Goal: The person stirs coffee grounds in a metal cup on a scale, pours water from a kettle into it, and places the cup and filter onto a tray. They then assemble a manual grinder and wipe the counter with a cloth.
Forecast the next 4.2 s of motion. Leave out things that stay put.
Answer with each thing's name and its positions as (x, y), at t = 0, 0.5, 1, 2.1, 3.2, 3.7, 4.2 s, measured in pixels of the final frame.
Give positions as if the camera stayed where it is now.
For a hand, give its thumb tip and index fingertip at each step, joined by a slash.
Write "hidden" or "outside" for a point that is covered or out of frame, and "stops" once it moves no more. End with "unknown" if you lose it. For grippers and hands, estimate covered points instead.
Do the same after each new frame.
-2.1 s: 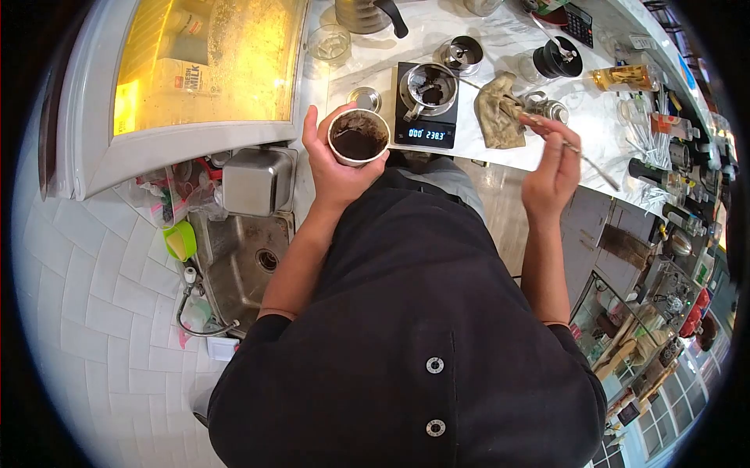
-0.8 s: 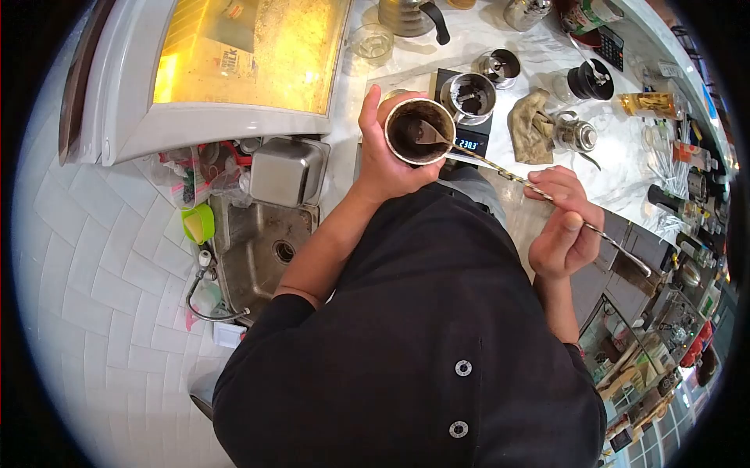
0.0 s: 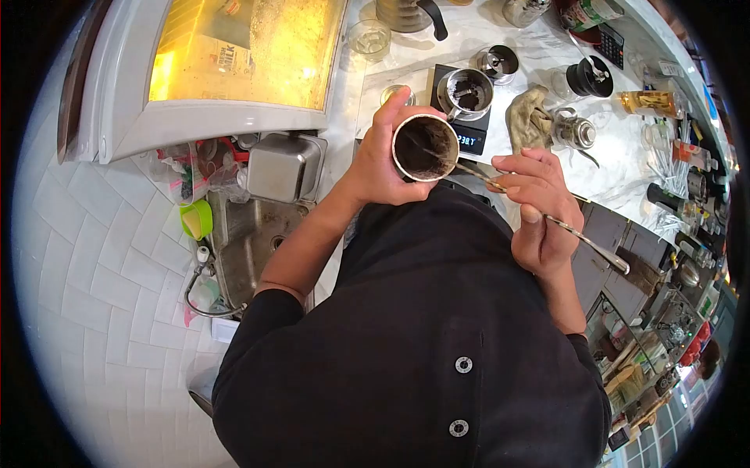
paper cup of coffee grounds: (425, 147) (419, 165) (419, 158) (392, 131) (399, 114) (419, 103) (406, 115)
long twisted bar spoon: (518, 199) (519, 172) (520, 173) (577, 130) (564, 145) (571, 150) (545, 192)
left hand: (432, 179)/(404, 86) (416, 201)/(414, 93) (424, 194)/(409, 91) (411, 154)/(360, 85) (422, 138)/(366, 69) (450, 132)/(375, 49) (450, 136)/(316, 82)
right hand: (516, 199)/(513, 191) (563, 177)/(540, 169) (567, 192)/(543, 179) (617, 155)/(599, 135) (578, 159)/(566, 144) (641, 205)/(629, 178) (597, 250)/(580, 203)

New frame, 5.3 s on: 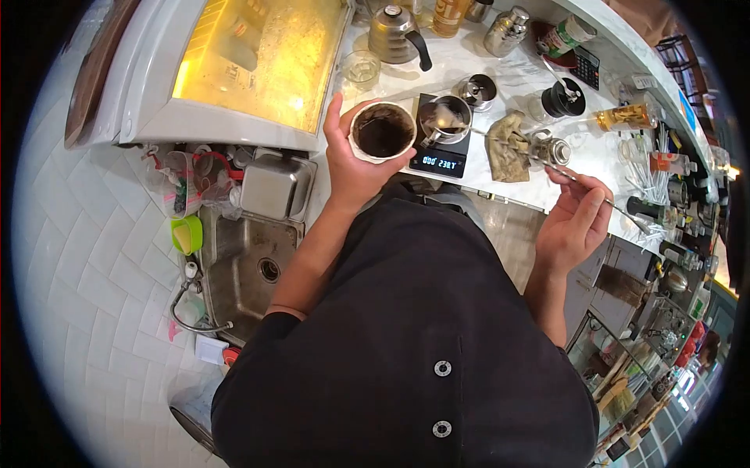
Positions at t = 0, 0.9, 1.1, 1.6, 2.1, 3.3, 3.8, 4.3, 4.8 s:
paper cup of coffee grounds: (382, 131) (380, 146) (381, 146) (374, 158) (346, 199) (309, 211) stops
long twisted bar spoon: (545, 163) (536, 151) (546, 146) (418, 128) (337, 175) (279, 180) (283, 184) hidden hidden
left hand: (414, 150)/(338, 95) (401, 167)/(349, 114) (400, 168)/(350, 114) (398, 182)/(331, 127) (365, 210)/(295, 204) (326, 215)/(277, 223) (325, 219)/(277, 223) (330, 225)/(282, 229) (360, 236)/(305, 246)
right hand: (599, 196)/(580, 174) (566, 171)/(552, 157) (592, 168)/(575, 151) (423, 122)/(416, 127) (337, 176)/(336, 172) (267, 175)/(277, 173) (275, 177)/(286, 172) (352, 183)/(352, 180) (453, 182)/(446, 176)

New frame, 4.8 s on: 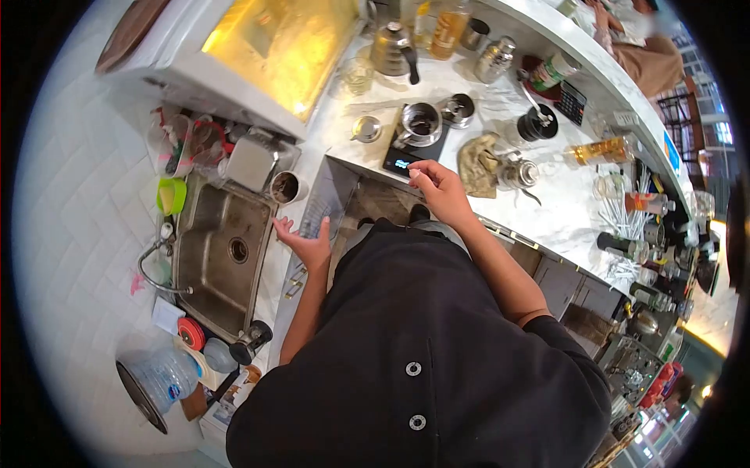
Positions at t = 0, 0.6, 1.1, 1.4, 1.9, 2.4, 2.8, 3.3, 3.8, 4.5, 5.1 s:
steel gooseneck kettle with black handle: (391, 50) (391, 50) (391, 50) (393, 50) (395, 53) (403, 59) (409, 57) (456, 58) (509, 134) (492, 193) (483, 199)
left hand: (325, 219)/(274, 218) (420, 188)/(410, 166) (377, 139)/(365, 121) (354, 135)/(344, 119) (346, 138)/(340, 125) (348, 142)/(343, 128) (351, 142)/(345, 128) (365, 144)/(361, 129) (391, 147)/(385, 129) (405, 140)/(399, 135) (405, 139)/(400, 136)
right hand: (413, 174)/(409, 170) (505, 178)/(499, 173) (470, 93)/(466, 93) (406, 44)/(409, 54) (402, 47)/(407, 64) (419, 54)/(422, 67) (435, 53)/(436, 68) (498, 64)/(494, 80) (560, 153)/(559, 169) (531, 216)/(532, 231) (518, 215)/(522, 233)

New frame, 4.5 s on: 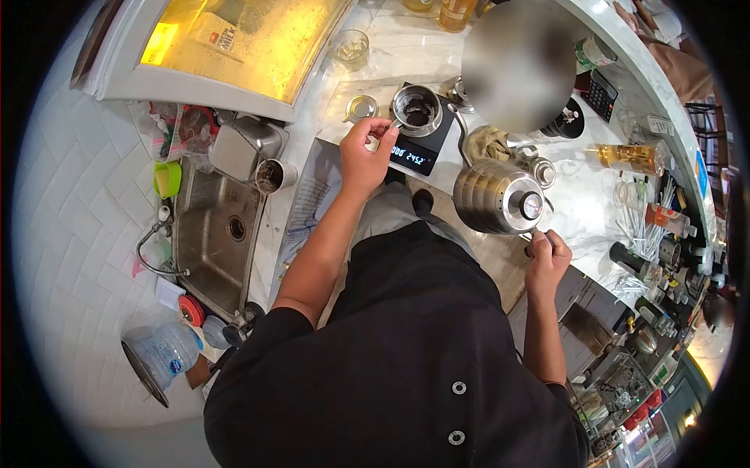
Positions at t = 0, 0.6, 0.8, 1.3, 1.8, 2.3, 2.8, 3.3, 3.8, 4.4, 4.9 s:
right hand: (537, 233)/(535, 251) (521, 231)/(524, 252) (522, 231)/(524, 250) (526, 229)/(528, 249) (534, 234)/(535, 256) (544, 240)/(542, 259) (544, 230)/(542, 252) (546, 238)/(546, 262) (538, 230)/(539, 254) (532, 232)/(536, 258) (539, 233)/(539, 257)

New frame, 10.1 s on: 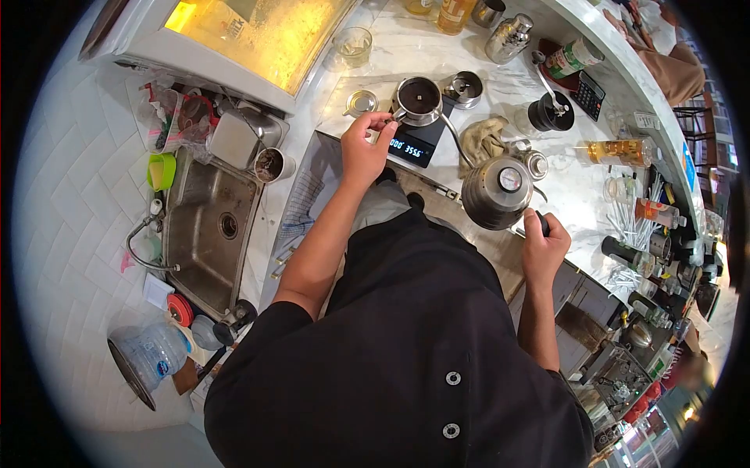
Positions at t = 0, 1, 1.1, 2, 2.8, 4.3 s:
steel gooseneck kettle with black handle: (497, 193) (486, 186) (483, 181) (484, 177) (484, 179) (490, 188)
right hand: (530, 210)/(534, 236) (520, 202)/(524, 226) (517, 195)/(519, 220) (518, 191)/(520, 219) (518, 194)/(521, 220) (527, 202)/(529, 228)

